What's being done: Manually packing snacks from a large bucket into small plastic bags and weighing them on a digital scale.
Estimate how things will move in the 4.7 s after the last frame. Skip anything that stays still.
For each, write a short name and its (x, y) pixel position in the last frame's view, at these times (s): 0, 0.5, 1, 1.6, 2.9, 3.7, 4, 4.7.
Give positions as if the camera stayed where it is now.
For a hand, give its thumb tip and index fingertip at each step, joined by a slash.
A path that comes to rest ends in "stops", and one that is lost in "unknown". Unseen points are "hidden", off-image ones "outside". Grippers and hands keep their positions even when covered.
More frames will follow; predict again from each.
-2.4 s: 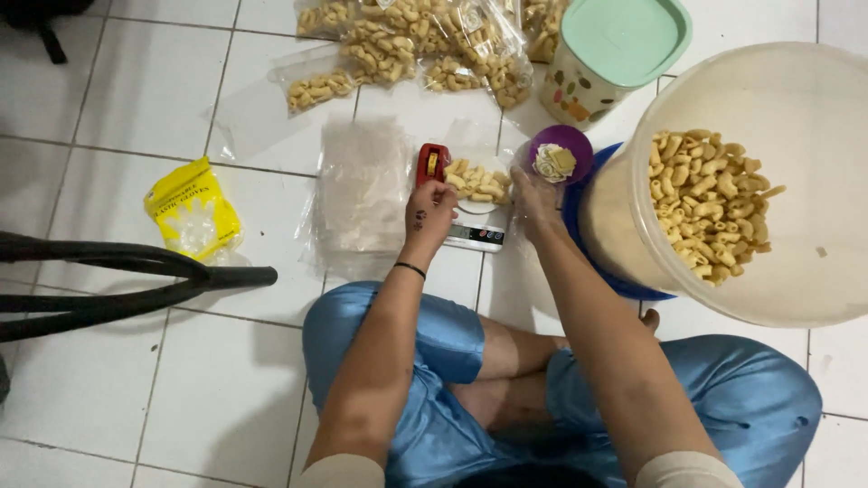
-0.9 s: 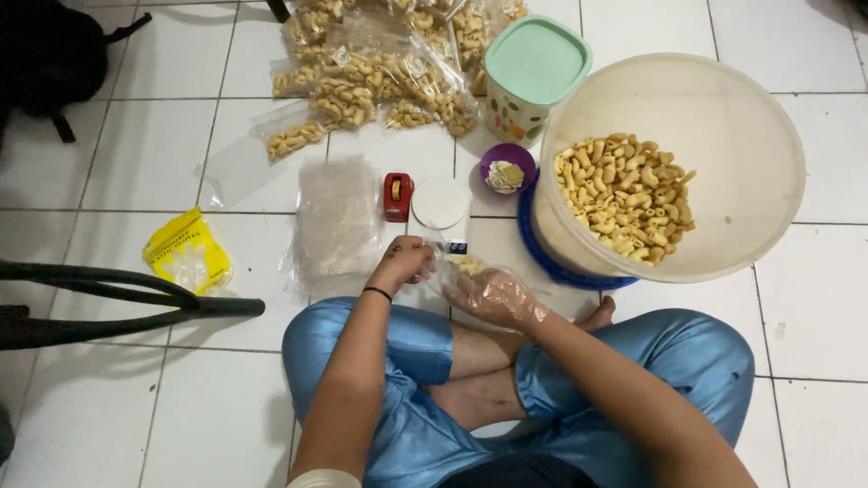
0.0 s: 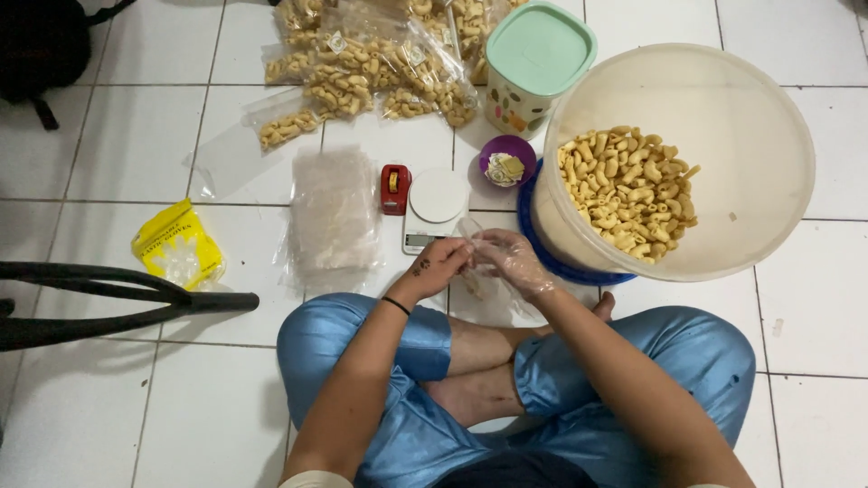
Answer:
small clear plastic bag of snacks: (473, 271) (470, 279) (473, 224) (438, 210) (433, 200) (433, 200) (428, 198) (431, 212)
small purple bowl: (506, 163) (506, 163) (506, 163) (506, 163) (504, 178) (497, 184) stops
left hand: (470, 248)/(468, 268) (469, 251)/(459, 271) (422, 194)/(435, 208) (413, 180)/(436, 185) (397, 179)/(411, 182) (397, 179)/(407, 182) (389, 180)/(399, 178) (412, 184)/(414, 190)
right hand: (474, 243)/(476, 237) (477, 260)/(474, 247) (502, 211)/(491, 206) (461, 201)/(460, 192) (498, 175)/(496, 169) (492, 166)/(492, 162) (475, 164)/(483, 166) (429, 209)/(440, 206)

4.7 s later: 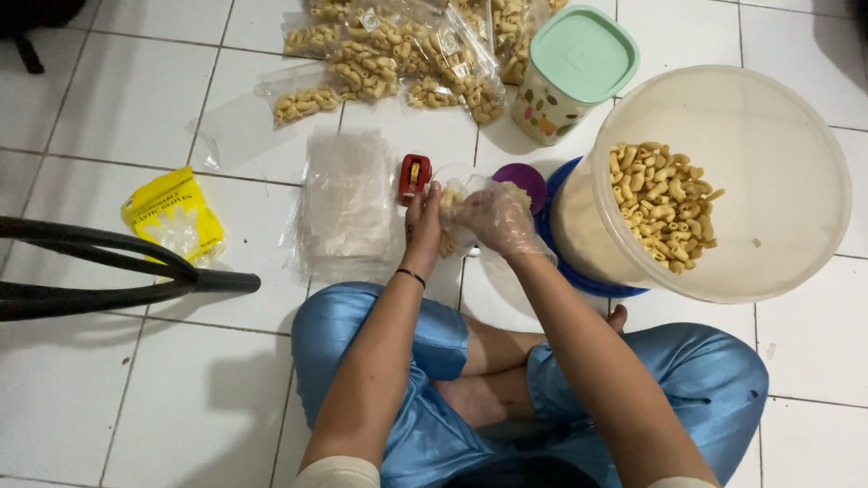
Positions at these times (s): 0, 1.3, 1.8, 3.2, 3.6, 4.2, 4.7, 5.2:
small clear plastic bag of snacks: (453, 214) (491, 221) (489, 221) (496, 257) (493, 258) (489, 250) (492, 259) (496, 255)
left hand: (438, 183)/(433, 189) (459, 232)/(472, 221) (462, 231)/(473, 227) (467, 221)/(479, 227) (464, 222)/(474, 223) (467, 223)/(473, 222) (464, 228)/(468, 223) (473, 234)/(481, 230)
right hand: (454, 211)/(463, 209) (503, 244)/(509, 220) (482, 218)/(499, 223) (519, 245)/(519, 240) (524, 247)/(523, 247) (523, 237)/(521, 235) stops

